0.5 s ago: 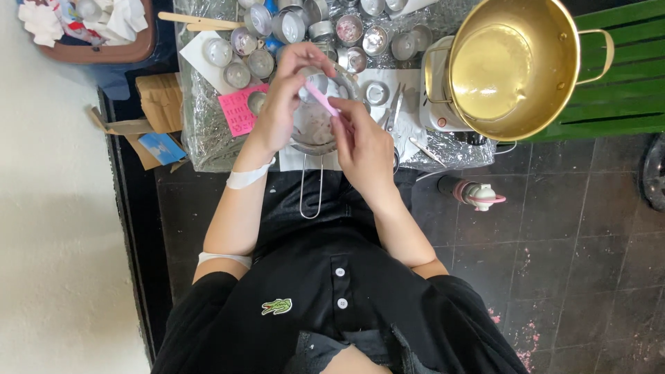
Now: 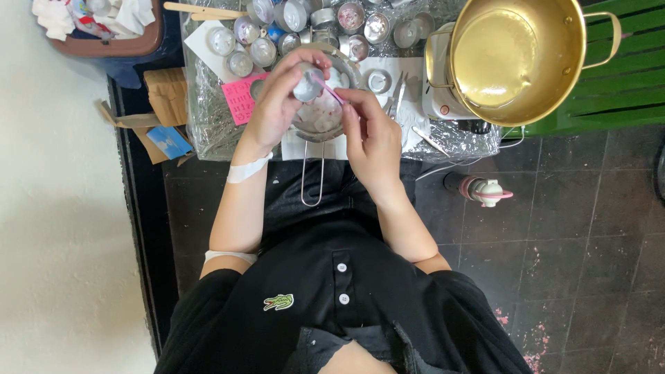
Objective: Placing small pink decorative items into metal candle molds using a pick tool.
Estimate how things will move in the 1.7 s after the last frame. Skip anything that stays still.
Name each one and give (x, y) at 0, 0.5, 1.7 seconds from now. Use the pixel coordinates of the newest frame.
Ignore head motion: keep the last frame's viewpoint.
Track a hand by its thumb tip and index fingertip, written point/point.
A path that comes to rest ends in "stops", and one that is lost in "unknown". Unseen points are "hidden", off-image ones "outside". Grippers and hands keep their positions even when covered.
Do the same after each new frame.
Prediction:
pink pick tool: (331, 92) (311, 101) (394, 91)
small round metal candle mold: (308, 83) (304, 88) (367, 20)
left hand: (299, 72)/(324, 64) (288, 56)/(318, 77) (377, 37)/(362, 15)
right hand: (349, 105)/(341, 94) (327, 119)/(325, 108) (391, 100)/(403, 99)

